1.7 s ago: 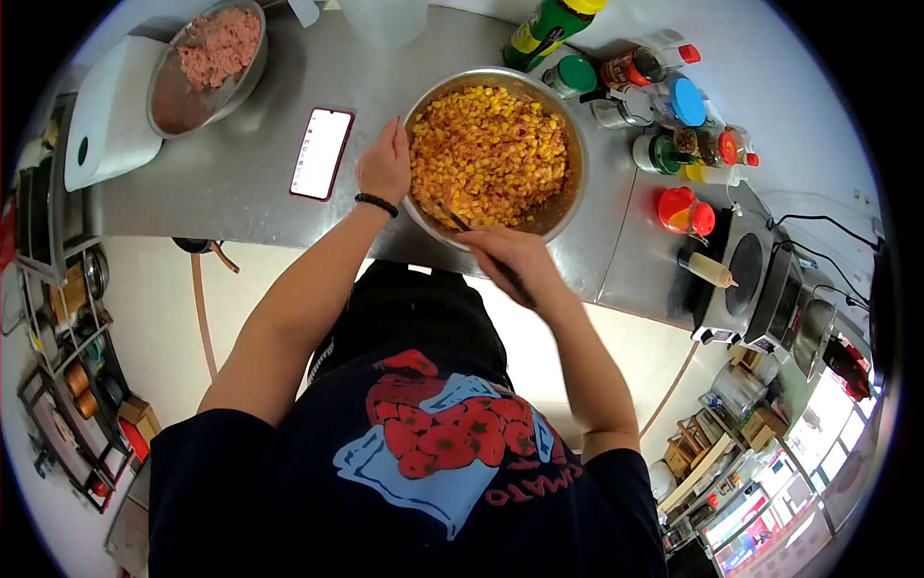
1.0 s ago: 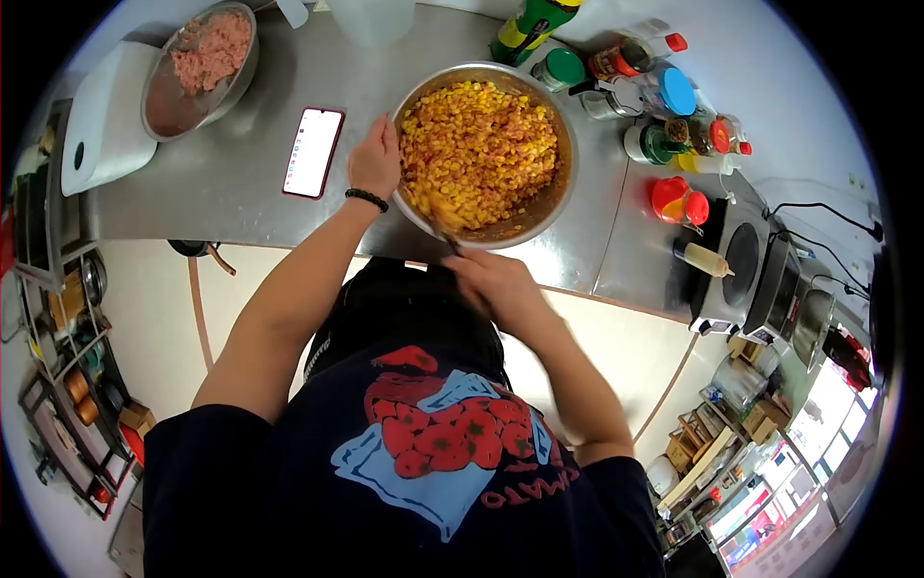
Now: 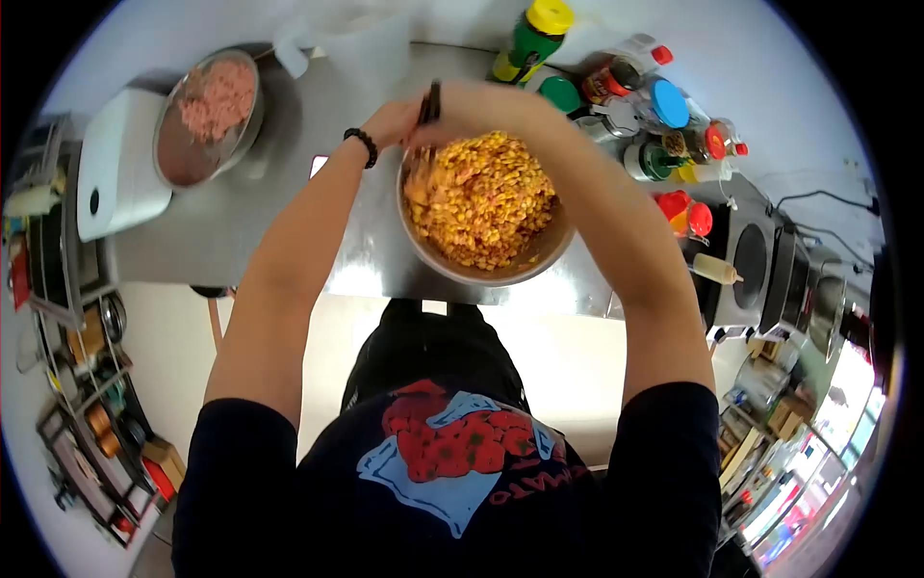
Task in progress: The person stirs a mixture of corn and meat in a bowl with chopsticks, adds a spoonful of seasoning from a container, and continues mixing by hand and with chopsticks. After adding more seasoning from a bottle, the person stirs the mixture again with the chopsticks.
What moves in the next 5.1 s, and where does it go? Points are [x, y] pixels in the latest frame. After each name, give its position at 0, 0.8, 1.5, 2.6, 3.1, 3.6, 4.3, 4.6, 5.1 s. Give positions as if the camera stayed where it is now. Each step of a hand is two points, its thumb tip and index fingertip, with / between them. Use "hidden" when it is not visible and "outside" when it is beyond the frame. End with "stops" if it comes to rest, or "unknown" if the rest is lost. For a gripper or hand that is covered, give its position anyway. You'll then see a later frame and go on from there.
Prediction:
black chopsticks: [429, 123] [571, 235] [579, 238] [433, 264] [528, 201] [496, 257] [539, 284] [587, 268] [556, 237]
left hand: [420, 96]/[429, 113] [410, 154]/[407, 153] [441, 124]/[436, 120] [420, 150]/[415, 145] stops
right hand: [418, 146]/[416, 141] [567, 231]/[565, 217] [578, 240]/[576, 225] [434, 260]/[427, 240] [523, 200]/[517, 185] [494, 264]/[486, 249] [535, 285]/[528, 269] [578, 269]/[576, 255] [543, 234]/[542, 219]

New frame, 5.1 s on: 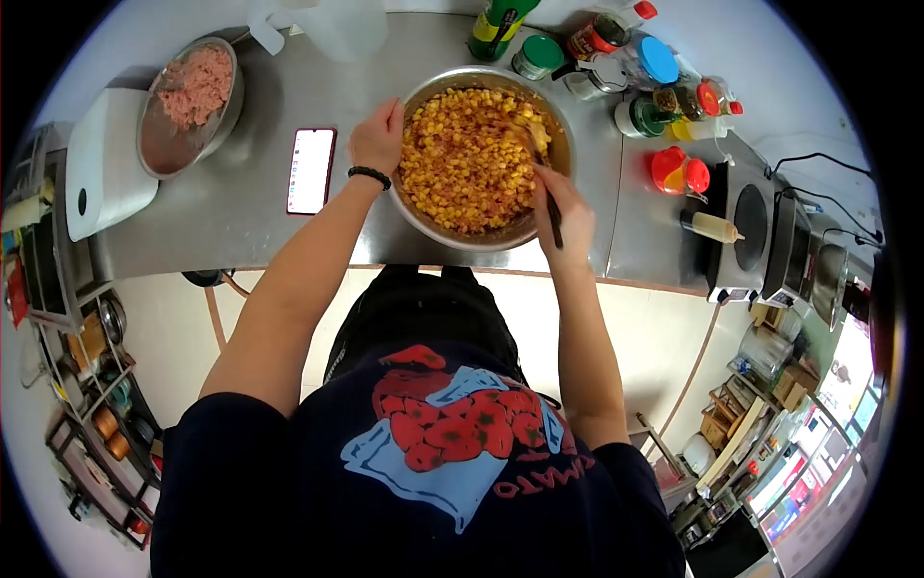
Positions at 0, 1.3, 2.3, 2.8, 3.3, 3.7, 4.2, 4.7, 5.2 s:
steel bowl of corn and meat: [481, 158] [480, 155] [487, 160] [487, 160] [487, 160] [468, 154] [476, 164] [482, 170] [474, 176]
black chopsticks: [546, 188] [496, 202] [684, 184] [671, 237] [527, 219] [525, 144] [459, 63] [619, 199] [582, 123]
left hand: [399, 107]/[397, 101] [401, 107]/[395, 96] [601, 173]/[580, 159] [491, 188]/[495, 154] [423, 135]/[486, 142] [388, 120]/[387, 127] [378, 119]/[397, 130] [394, 171]/[386, 163] [526, 99]/[533, 99]
right hand: [531, 186]/[530, 170] [496, 204]/[485, 189] [711, 174]/[691, 168] [712, 245]/[693, 242] [528, 259]/[525, 231] [517, 137]/[517, 134] [435, 46]/[444, 50] [627, 188]/[621, 193] [579, 111]/[591, 114]

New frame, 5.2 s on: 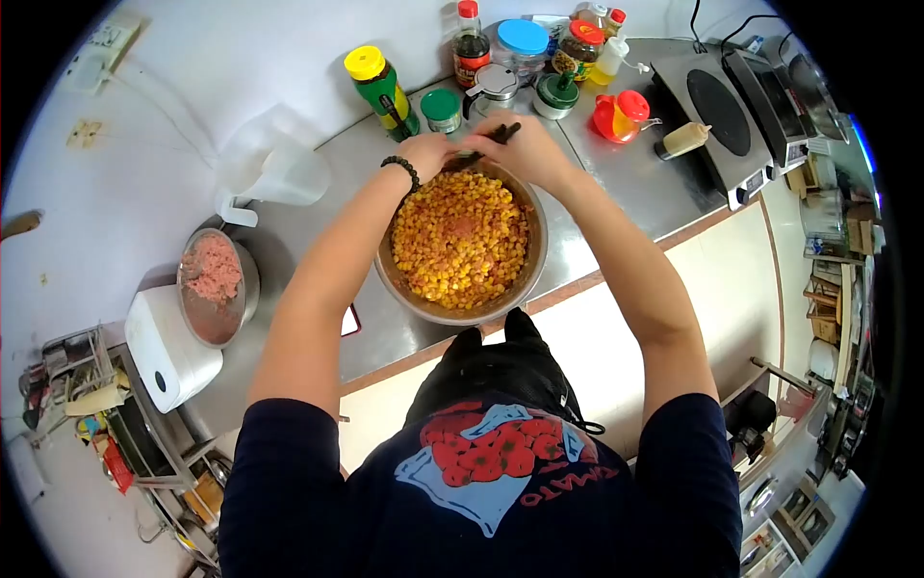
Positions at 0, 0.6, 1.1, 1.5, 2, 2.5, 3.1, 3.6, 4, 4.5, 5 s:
steel bowl of corn and meat: [461, 238] [451, 231] [459, 249] [459, 220] stops
black chopsticks: [481, 150] [555, 228] [490, 152] [564, 198] [505, 183] [484, 299] [477, 312] [481, 255] [476, 271] [554, 268] [502, 317]
left hand: [449, 155]/[456, 150] [382, 273]/[371, 265] [452, 166]/[454, 163] [379, 198]/[376, 190] [385, 251]/[368, 235] [379, 225]/[370, 211] stops
right hand: [469, 143]/[483, 137] [552, 226]/[558, 224] [477, 151]/[484, 142] [564, 195]/[566, 192] [506, 186]/[505, 176] [492, 304]/[484, 295] [481, 320]/[475, 312] [483, 259]/[471, 250] [478, 275]/[468, 266] [554, 270]/[547, 264] [506, 320]/[493, 309]

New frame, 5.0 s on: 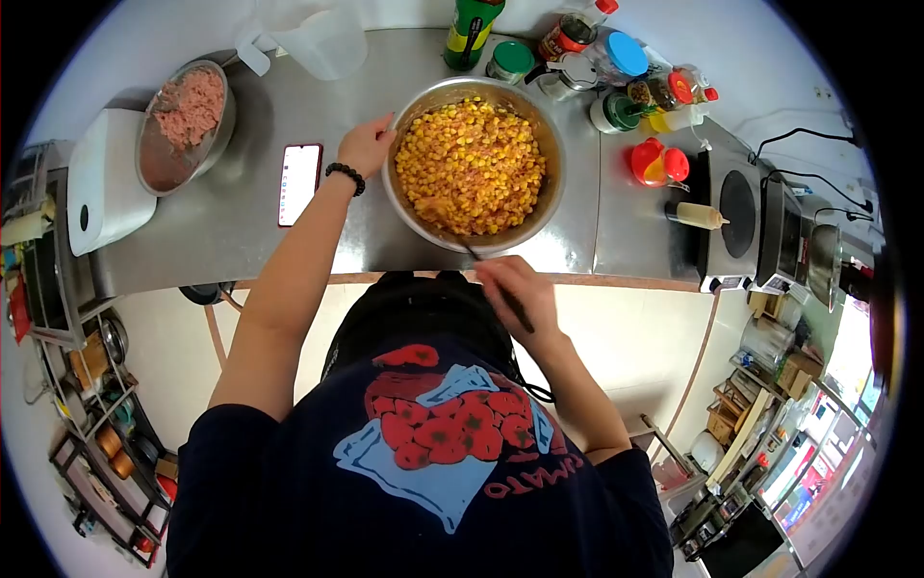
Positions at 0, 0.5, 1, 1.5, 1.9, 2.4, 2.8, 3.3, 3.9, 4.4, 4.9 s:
black chopsticks: [491, 277] [529, 225] [549, 170] [549, 219] [521, 255] stops
left hand: [393, 131]/[388, 115] [394, 131]/[392, 115] [394, 131]/[389, 115] [393, 130]/[389, 114] [393, 130]/[388, 114] [371, 140]/[347, 123] [299, 219]/[285, 205] [281, 291]/[272, 281] [299, 285]/[291, 273] [306, 282]/[300, 272] [308, 262]/[303, 250]
right hand: [489, 281]/[484, 266] [526, 230]/[522, 221] [551, 175]/[551, 164] [545, 223]/[544, 210] [519, 267]/[518, 257] [505, 217]/[501, 175] [452, 177]/[465, 149] [463, 168]/[478, 138] [448, 189]/[464, 160] [442, 189]/[461, 151] [588, 124]/[498, 119]

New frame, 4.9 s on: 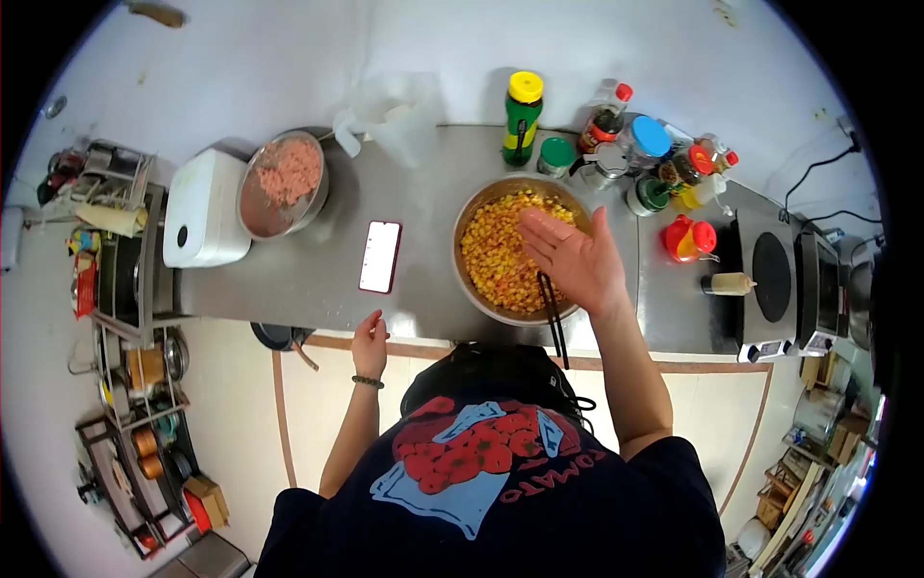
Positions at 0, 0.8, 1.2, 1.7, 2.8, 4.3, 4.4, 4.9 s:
black chopsticks: [553, 318] [553, 318] [553, 318] [553, 318] [553, 318] [609, 278] [618, 263] [578, 293]
left hand: [381, 320]/[378, 311] [416, 292]/[415, 282] [393, 314]/[391, 304] [380, 327]/[378, 317] [385, 313]/[383, 304] [446, 245]/[443, 227] [447, 248]/[445, 228] [460, 250]/[459, 221]
right hand: [602, 208]/[532, 209] [713, 571]/outside [527, 273]/[525, 262] [502, 275]/[493, 257] [570, 217]/[512, 228] [610, 275]/[609, 269] [617, 261]/[621, 254] [576, 301]/[576, 291]

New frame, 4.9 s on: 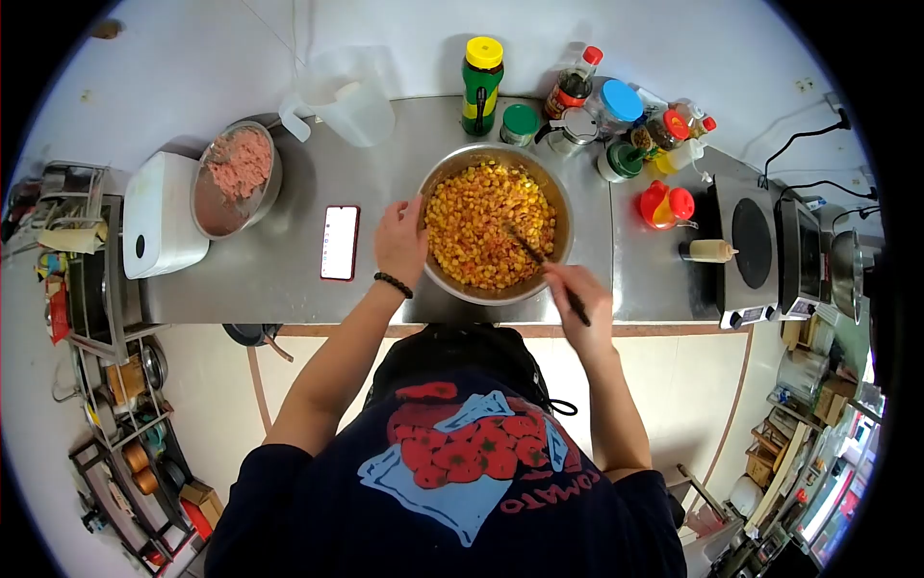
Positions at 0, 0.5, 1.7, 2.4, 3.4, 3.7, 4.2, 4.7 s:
black chopsticks: [550, 272] [575, 244] [519, 307] stops
glass seasoning jar with green rim: [618, 163] [618, 163] [618, 163] [623, 158] [351, 315] [341, 327] [306, 305] [324, 298]
green jar lid with spoon: [625, 158] [625, 158] [625, 158] [626, 153] [345, 318] [335, 332] [298, 309] [315, 304]
left hand: [421, 230]/[418, 199] [418, 215]/[414, 189] [418, 212]/[415, 190] [382, 267]/[357, 243] [312, 299]/[361, 271] [299, 314]/[346, 287] [269, 292]/[309, 263] [291, 288]/[328, 251]
right hand: [549, 280]/[548, 269] [579, 246]/[580, 237] [523, 333]/[514, 317] [603, 161]/[649, 145] [461, 267]/[461, 231] [453, 275]/[460, 245] [526, 177]/[417, 216] [738, 558]/outside

